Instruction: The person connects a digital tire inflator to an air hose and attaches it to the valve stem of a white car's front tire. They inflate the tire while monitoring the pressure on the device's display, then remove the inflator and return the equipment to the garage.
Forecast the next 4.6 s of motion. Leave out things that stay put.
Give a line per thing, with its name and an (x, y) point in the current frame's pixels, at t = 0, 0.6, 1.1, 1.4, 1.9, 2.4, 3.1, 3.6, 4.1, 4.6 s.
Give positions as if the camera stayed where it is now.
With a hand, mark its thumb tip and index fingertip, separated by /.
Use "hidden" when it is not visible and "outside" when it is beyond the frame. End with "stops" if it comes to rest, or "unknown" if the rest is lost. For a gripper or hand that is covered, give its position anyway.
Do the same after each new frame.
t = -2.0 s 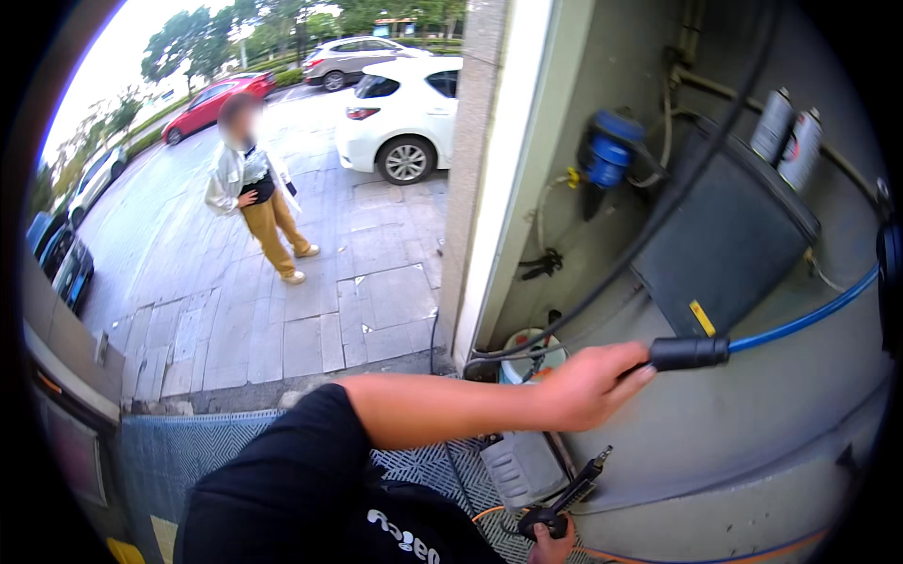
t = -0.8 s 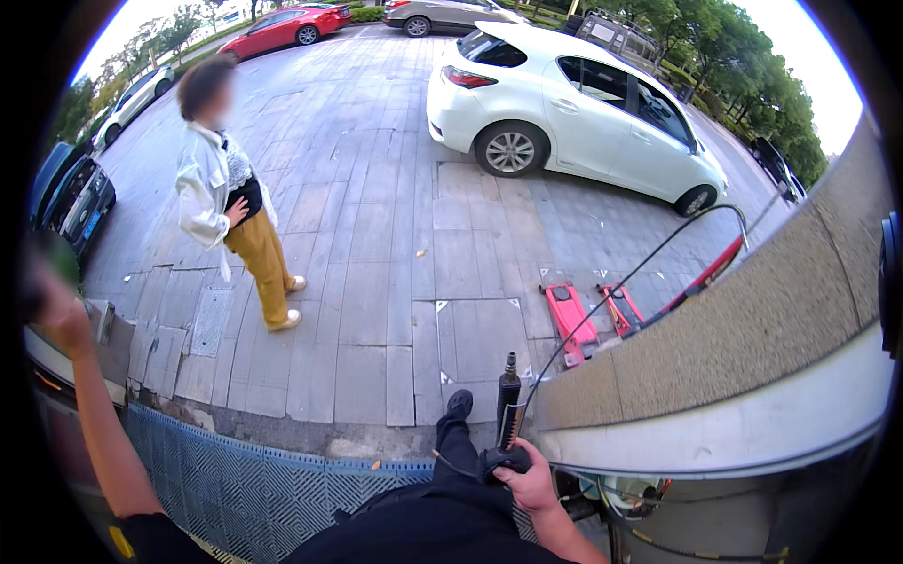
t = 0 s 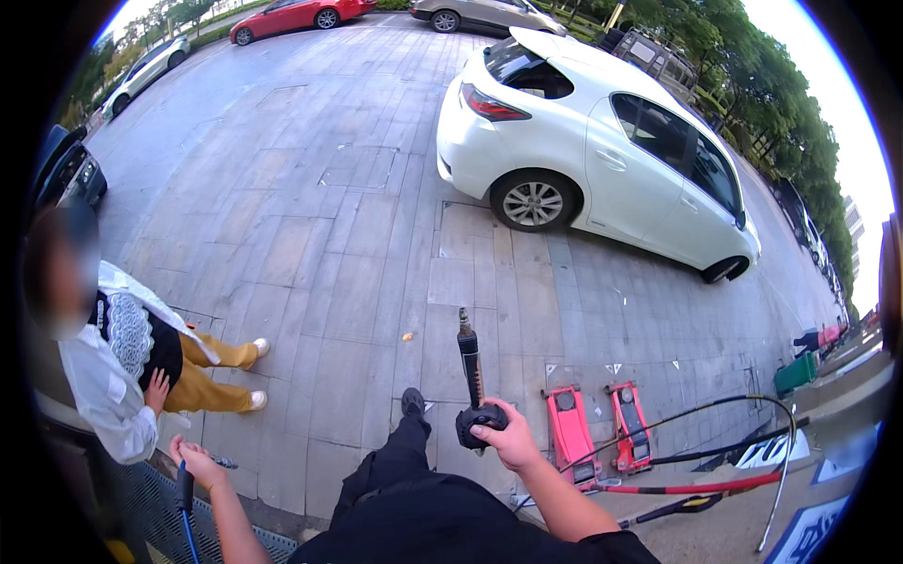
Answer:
black digital tire inflator: (480, 420) (437, 222) (385, 143) (358, 128) (337, 86) (326, 87) (322, 90) (327, 106) (322, 108) (304, 120)
blue air hose: (185, 493) (253, 294) (271, 218) (275, 181) (275, 98) (270, 105) (314, 105) (349, 118) (360, 104) (332, 84)
left hand: (182, 441)/(180, 434) (274, 255)/(275, 254) (285, 196)/(285, 194) (287, 162)/(289, 163) (288, 83)/(291, 81) (274, 103)/(275, 100) (304, 106)/(298, 108) (327, 122)/(324, 122) (341, 117)/(338, 121) (320, 111)/(318, 109)
right hand: (473, 430)/(480, 404) (433, 226)/(440, 219) (382, 141)/(386, 142) (357, 127)/(362, 127) (336, 86)/(340, 85) (331, 85)/(324, 87) (328, 87)/(316, 91) (334, 102)/(320, 110) (327, 101)/(319, 115) (307, 114)/(302, 128)

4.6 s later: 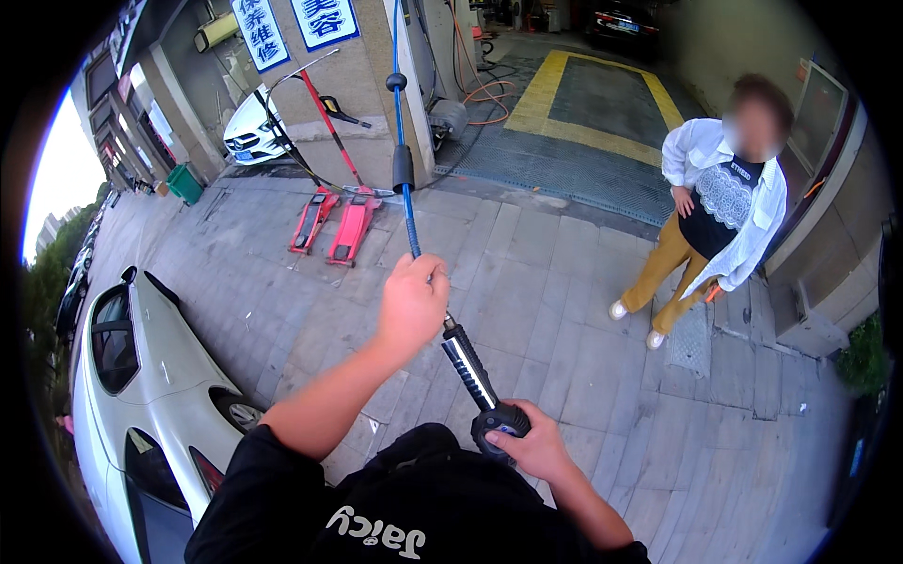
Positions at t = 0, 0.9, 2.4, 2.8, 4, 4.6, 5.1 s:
black digital tire inflator: (498, 424) (485, 303) (316, 324) (336, 398) (295, 433) (253, 351) (226, 312)
blue air hose: (402, 166) (392, 137) (406, 162) (446, 223) (364, 325) (276, 298) (264, 304)
left hand: (440, 276)/(439, 244) (398, 212)/(398, 196) (324, 320)/(318, 316) (344, 397)/(336, 401) (299, 427)/(298, 435) (255, 346)/(253, 352) (229, 306)/(225, 310)
right hand: (490, 435)/(501, 409) (476, 310)/(480, 292) (369, 58)/(365, 60) (390, 55)/(389, 58) (342, 359)/(347, 355) (304, 290)/(306, 290) (264, 269)/(265, 279)

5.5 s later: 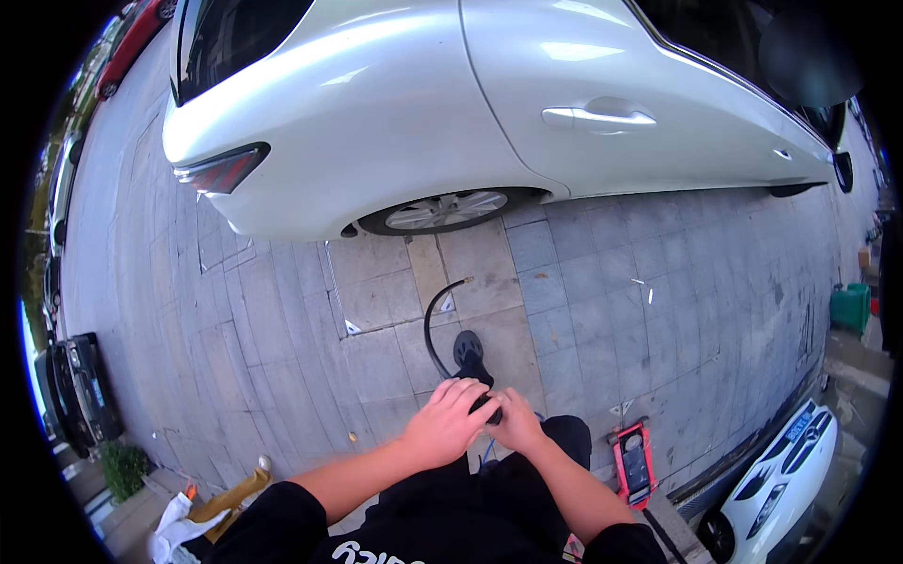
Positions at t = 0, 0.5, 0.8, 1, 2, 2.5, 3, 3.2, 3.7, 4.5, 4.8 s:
black digital tire inflator: (485, 407) (526, 464) (520, 365) (514, 346) (540, 312) (536, 308) (536, 309) (536, 305) (531, 288) (539, 281) (541, 282)
blue air hose: (487, 451) (525, 424) (513, 414) (520, 394) (535, 336) stops
left hand: (493, 427)/(503, 402) (474, 515)/(457, 520) (443, 315)/(459, 326) (432, 261)/(446, 269) (429, 232)/(429, 237) (427, 238)/(427, 241) (433, 228)/(434, 231) (436, 229)/(439, 235) (438, 226)/(442, 231) (431, 230)/(428, 237) (430, 231)/(427, 237)
right hand: (489, 419)/(491, 397) (522, 469)/(524, 456) (532, 373)/(523, 355) (533, 348)/(521, 337) (559, 314)/(552, 300) (546, 310)/(540, 299) (542, 309)/(538, 299) (542, 308)/(536, 298) (525, 294)/(519, 289) (531, 287)/(526, 282) (536, 289)/(530, 282)

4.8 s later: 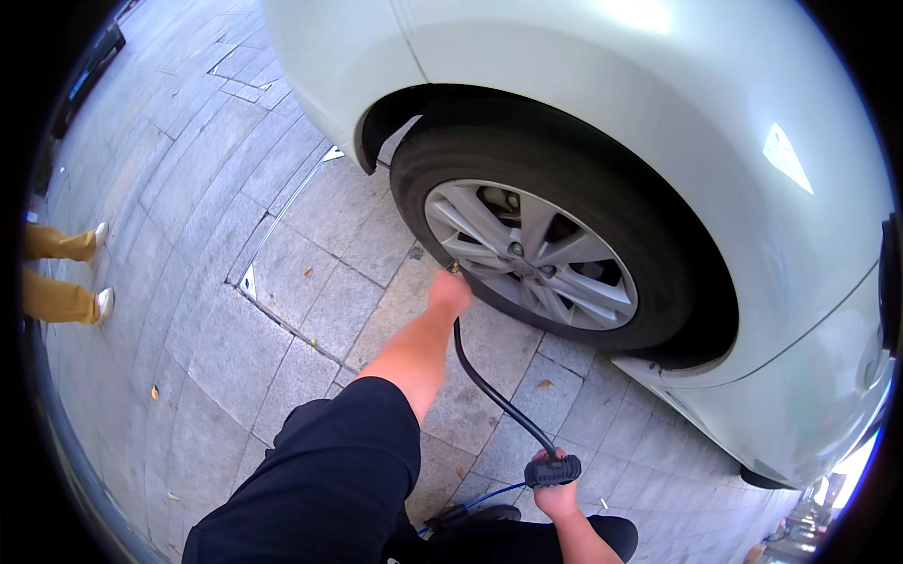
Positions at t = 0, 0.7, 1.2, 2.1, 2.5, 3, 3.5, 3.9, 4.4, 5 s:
black digital tire inflator: (552, 471) (567, 465) (575, 441) (562, 452) (568, 446) (567, 447) (554, 455) (547, 461) (549, 465) (552, 467)
left hand: (461, 274)/(448, 278) (466, 274)/(459, 272) (462, 274)/(453, 271) (456, 265)/(444, 255) (463, 269)/(450, 259) (457, 264)/(445, 256) (460, 269)/(449, 262) stops
right hand: (535, 473)/(538, 461) (545, 478)/(550, 470) (548, 467)/(548, 464) (555, 481)/(563, 473) (562, 475)/(568, 478) (563, 476)/(570, 476) (547, 484)/(556, 486) (537, 489)/(547, 492) (535, 491)/(542, 494) (539, 494)/(540, 494)

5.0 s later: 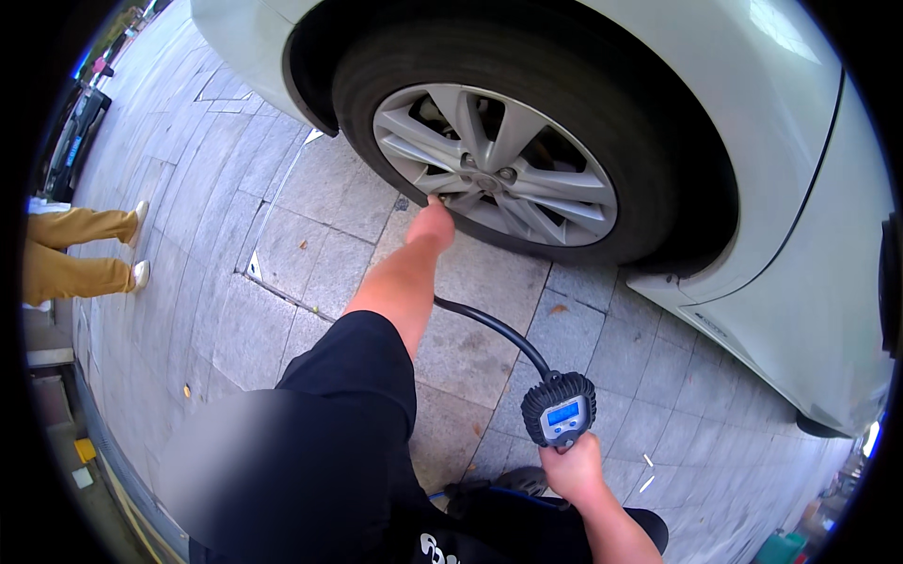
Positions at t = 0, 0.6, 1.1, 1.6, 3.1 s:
black digital tire inflator: (559, 412) (556, 406) (551, 408) (537, 406) (526, 404)
right hand: (544, 445)/(546, 447) (541, 443)/(545, 447) (537, 444)/(543, 447) (529, 442)/(542, 441) (526, 443)/(543, 431)

